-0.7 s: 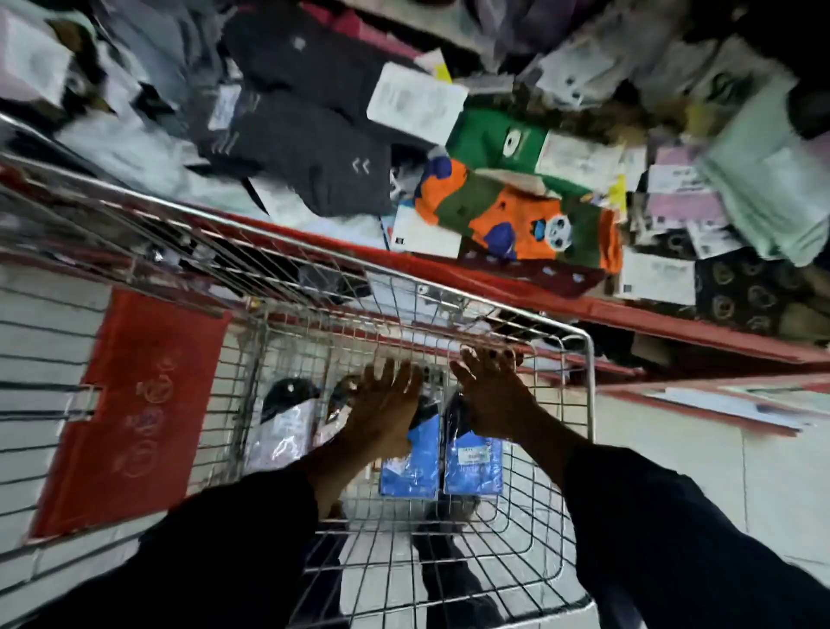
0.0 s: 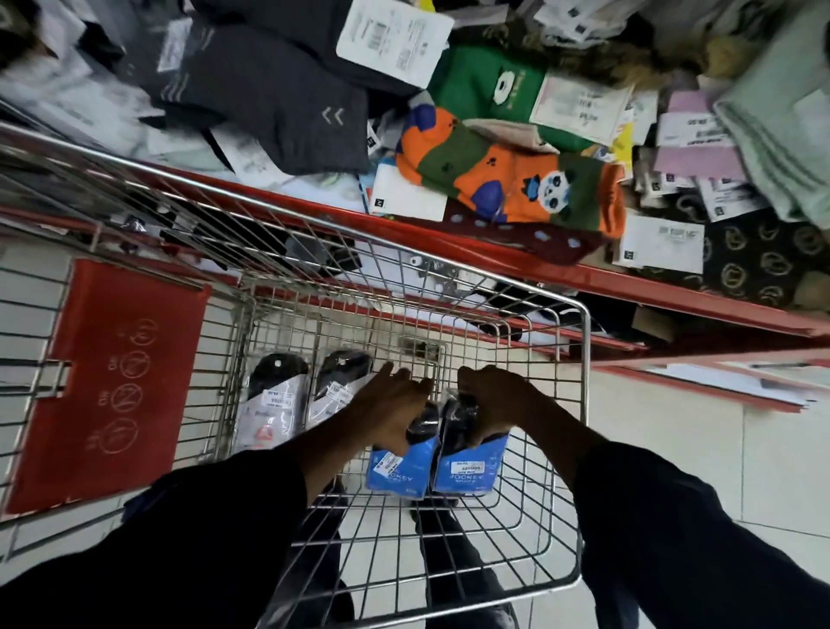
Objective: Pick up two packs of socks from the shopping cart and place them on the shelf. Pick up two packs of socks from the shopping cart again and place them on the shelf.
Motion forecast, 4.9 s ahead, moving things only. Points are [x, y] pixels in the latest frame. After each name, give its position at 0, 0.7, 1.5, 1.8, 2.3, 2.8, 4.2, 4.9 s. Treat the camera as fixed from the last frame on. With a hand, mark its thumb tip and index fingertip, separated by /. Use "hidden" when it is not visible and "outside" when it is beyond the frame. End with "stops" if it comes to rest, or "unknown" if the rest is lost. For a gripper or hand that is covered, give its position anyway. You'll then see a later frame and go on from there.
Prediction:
blue and black sock pack: [405, 451] [222, 187] hidden hidden hidden hidden hidden hidden
blue and black sock pack: [472, 447] [478, 200] hidden hidden hidden hidden hidden hidden
grey and black Reebok sock pack: [272, 406] [272, 406] hidden hidden hidden hidden [266, 415] [170, 377]
grey and black Reebok sock pack: [337, 394] [337, 394] hidden hidden hidden hidden [340, 412] [272, 365]
left hand: [400, 448]/[418, 389] [85, 242]/outside unknown
right hand: [467, 449]/[467, 393] [498, 235]/[498, 1] unknown

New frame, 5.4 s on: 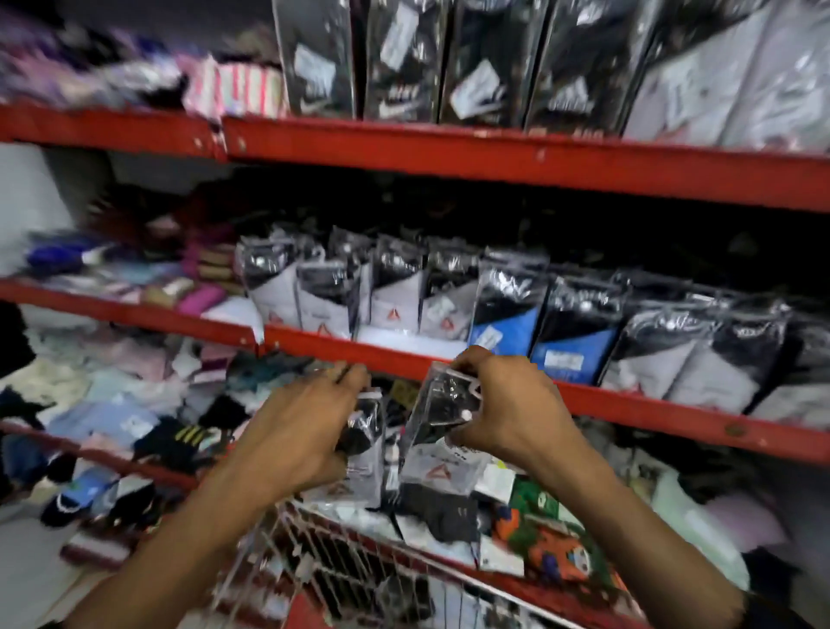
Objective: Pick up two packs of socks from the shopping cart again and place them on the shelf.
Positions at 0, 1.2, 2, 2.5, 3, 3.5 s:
grey and black Reebok sock pack: [350, 450] [382, 291] [386, 301] stops
grey and black Reebok sock pack: [445, 432] [440, 305] [437, 308] [436, 308] [445, 308] [445, 308]
left hand: [333, 458]/[364, 385] [386, 294]/[402, 235] [388, 279]/[411, 249] [381, 281]/[411, 241] [430, 300]/[438, 255] [432, 303]/[438, 257]
right hand: [450, 433]/[451, 372] [430, 303]/[448, 268] [444, 271]/[442, 259] [455, 287]/[439, 242] [478, 301]/[495, 265] [513, 303]/[536, 274]

